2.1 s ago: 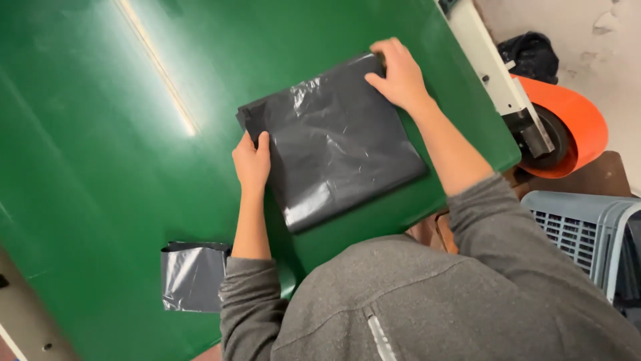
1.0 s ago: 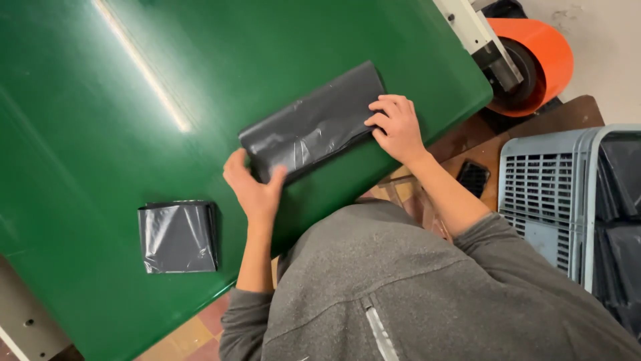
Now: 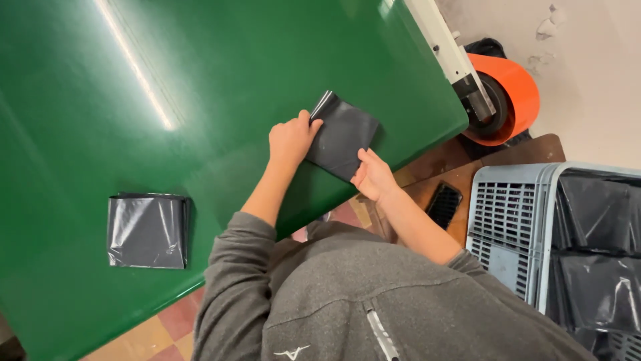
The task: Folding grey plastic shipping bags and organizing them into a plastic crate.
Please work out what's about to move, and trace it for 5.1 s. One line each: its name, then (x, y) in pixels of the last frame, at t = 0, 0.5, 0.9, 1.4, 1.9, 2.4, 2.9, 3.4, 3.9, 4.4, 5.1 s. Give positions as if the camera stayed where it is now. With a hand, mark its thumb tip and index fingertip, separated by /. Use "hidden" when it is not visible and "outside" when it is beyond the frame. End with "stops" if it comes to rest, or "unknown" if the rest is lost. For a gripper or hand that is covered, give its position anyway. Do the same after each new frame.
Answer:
grey plastic shipping bag: (342, 137) (270, 186) (107, 252) (127, 286) outside outside outside outside outside hidden hidden
grey plastic shipping bag: (148, 231) (148, 231) (136, 251) (120, 276) outside hidden hidden hidden hidden hidden hidden
grey plastic shipping bag: hidden hidden hidden hidden hidden hidden hidden hidden (146, 207) (146, 207) (118, 307)
left hand: (321, 123)/(304, 125) (254, 205)/(232, 204) (95, 237)/(72, 248) (128, 248)/(117, 238) (345, 359)/(359, 353) outside outside outside outside outside/(197, 340) outside
right hand: (360, 148)/(351, 142) (295, 184)/(299, 159) (136, 242)/(146, 216) (137, 266)/(139, 220) (353, 347)/(369, 332) outside outside outside outside (292, 311)/(295, 294) (265, 323)/(259, 300)

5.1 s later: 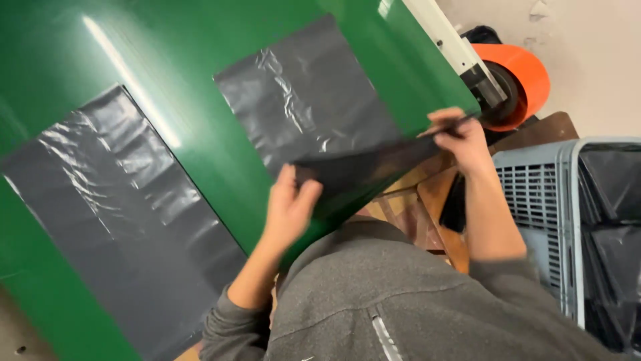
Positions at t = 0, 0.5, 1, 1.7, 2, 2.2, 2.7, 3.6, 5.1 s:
grey plastic shipping bag: (316, 115) (301, 105) (292, 99) (315, 103) (346, 123) (357, 115) (249, 142) stops
grey plastic shipping bag: (125, 221) (125, 221) (125, 221) (125, 221) (125, 221) (125, 221) (125, 221) (55, 248) (57, 236)
left hand: (313, 182)/(310, 174) (230, 101)/(225, 99) (230, 116)/(263, 104) (292, 169)/(285, 161) (331, 146)/(328, 149) (316, 105)/(323, 122) (327, 149)/(306, 140) (112, 306)/(103, 290) outside/(63, 201)
right hand: (435, 142)/(431, 115) (317, 40)/(319, 10) (307, 45)/(302, 32) (338, 145)/(325, 126) (345, 174)/(332, 163) (369, 141)/(362, 139) (382, 170)/(386, 162) (196, 252)/(168, 252) (114, 183)/(101, 181)

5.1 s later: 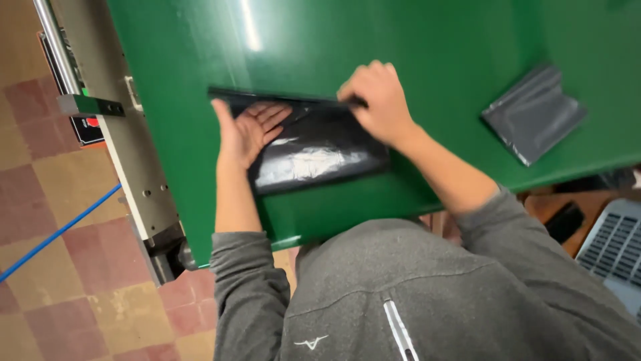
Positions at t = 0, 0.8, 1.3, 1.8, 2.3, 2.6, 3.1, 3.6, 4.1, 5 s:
grey plastic shipping bag: (534, 114) (534, 114) (534, 114) (534, 114) (571, 124) (587, 129) outside hidden hidden hidden
grey plastic shipping bag: (311, 140) (339, 161) (362, 152) (472, 174) (575, 111) (593, 129) outside outside outside outside
left hand: (223, 99)/(275, 101) (295, 202)/(289, 199) (325, 138)/(318, 149) (423, 161)/(419, 154) (555, 88)/(535, 84) (566, 108)/(548, 91) outside outside outside outside
right hand: (352, 103)/(347, 96) (335, 203)/(320, 185) (376, 162)/(368, 157) (455, 177)/(482, 165) (591, 119)/(637, 109) (603, 140)/outside outside unknown

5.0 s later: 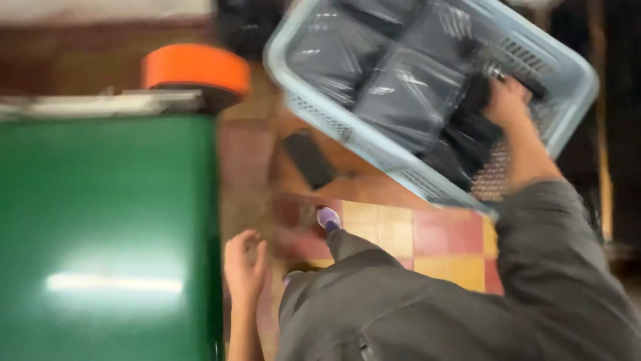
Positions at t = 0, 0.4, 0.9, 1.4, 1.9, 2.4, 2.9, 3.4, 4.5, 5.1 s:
grey plastic shipping bag: hidden (120, 279) (120, 279) (120, 279) (120, 279) (120, 279) (120, 279) (120, 279) (120, 279) (163, 260)
left hand: (262, 245)/(252, 235) (237, 325)/(210, 325) outside outside outside outside outside outside outside/(198, 350) (212, 305)/(207, 290)

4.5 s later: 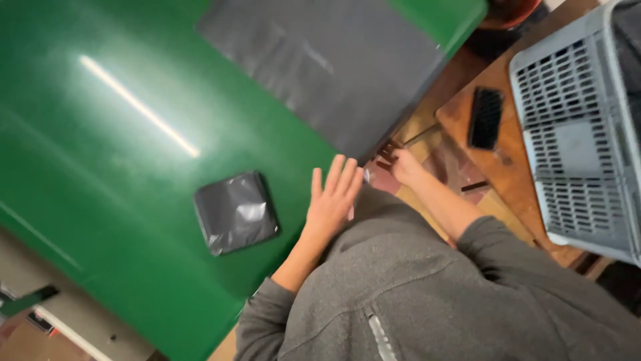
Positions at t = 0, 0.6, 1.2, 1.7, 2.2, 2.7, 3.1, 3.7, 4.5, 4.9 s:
grey plastic shipping bag: (235, 213) (235, 213) (235, 213) (235, 213) (235, 213) (235, 213) (235, 213) (235, 213) (263, 188) (279, 173)
grey plastic shipping bag: (325, 62) (383, 64) (352, 64) (352, 52) (358, 43) (382, 36) (386, 44) (352, 85) (240, 177) (287, 173)
left hand: (346, 195)/(351, 167) (404, 140)/(411, 123) (292, 71)/(286, 71) (345, 63)/(333, 56) (287, 83)/(299, 76) (380, 99)/(373, 99) (353, 32)/(359, 56) (332, 114)/(318, 109) (224, 176)/(199, 181) (273, 168)/(259, 165)
right hand: (387, 158)/(376, 142) (498, 53)/(502, 30) outside outside (425, 21)/(417, 18) (395, 96)/(377, 78) (412, 59)/(403, 58) (364, 91)/(360, 76) (248, 168)/(252, 150) (293, 173)/(286, 119)

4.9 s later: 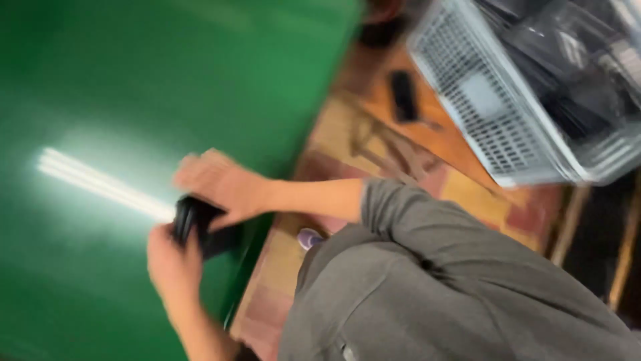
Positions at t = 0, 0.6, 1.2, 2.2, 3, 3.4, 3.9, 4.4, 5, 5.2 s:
grey plastic shipping bag: (208, 227) outside (582, 184) outside hidden hidden hidden hidden hidden hidden
grey plastic shipping bag: hidden hidden hidden hidden (233, 102) (225, 130) (206, 126) (199, 134) (180, 144) (185, 140)
left hand: (193, 225)/(176, 227) outside (577, 181)/(629, 177) outside (292, 203)/(279, 177) (283, 211)/(281, 192) (135, 169)/(138, 179) (121, 169)/(93, 177) (107, 228)/(144, 183) (136, 201)/(132, 196)
right hand: (212, 228)/(183, 176) outside (583, 189)/(582, 188) outside (339, 161)/(328, 143) (365, 130)/(364, 96) (213, 62)/(208, 38) (167, 74)/(147, 53) (211, 102)/(192, 102) (235, 108)/(218, 105)

